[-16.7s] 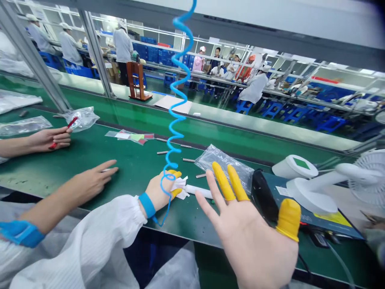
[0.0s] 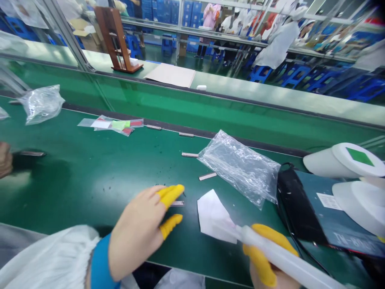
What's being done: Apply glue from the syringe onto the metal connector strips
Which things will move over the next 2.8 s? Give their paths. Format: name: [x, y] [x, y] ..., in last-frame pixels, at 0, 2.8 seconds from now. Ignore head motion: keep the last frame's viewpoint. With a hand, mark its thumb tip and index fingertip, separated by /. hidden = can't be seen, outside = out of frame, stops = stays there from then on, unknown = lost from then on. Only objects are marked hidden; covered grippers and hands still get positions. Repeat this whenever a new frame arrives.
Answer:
glue syringe: [289, 263] [243, 253]
left hand: [181, 216]/[183, 195] [184, 224]/[189, 220]
right hand: [253, 243]/[258, 233] [244, 249]/[227, 232]

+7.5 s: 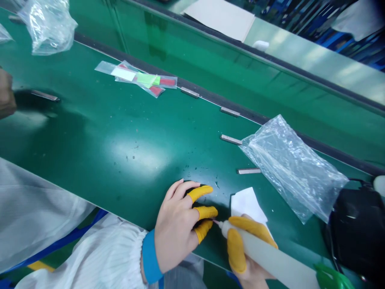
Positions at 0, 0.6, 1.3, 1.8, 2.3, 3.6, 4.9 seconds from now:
right hand: [223, 231]/[229, 230] [226, 229]/[233, 226] [225, 228]/[234, 225] [227, 230]/[236, 227] [238, 227]/[235, 225] [223, 231]/[228, 238] [246, 233]/[246, 222]

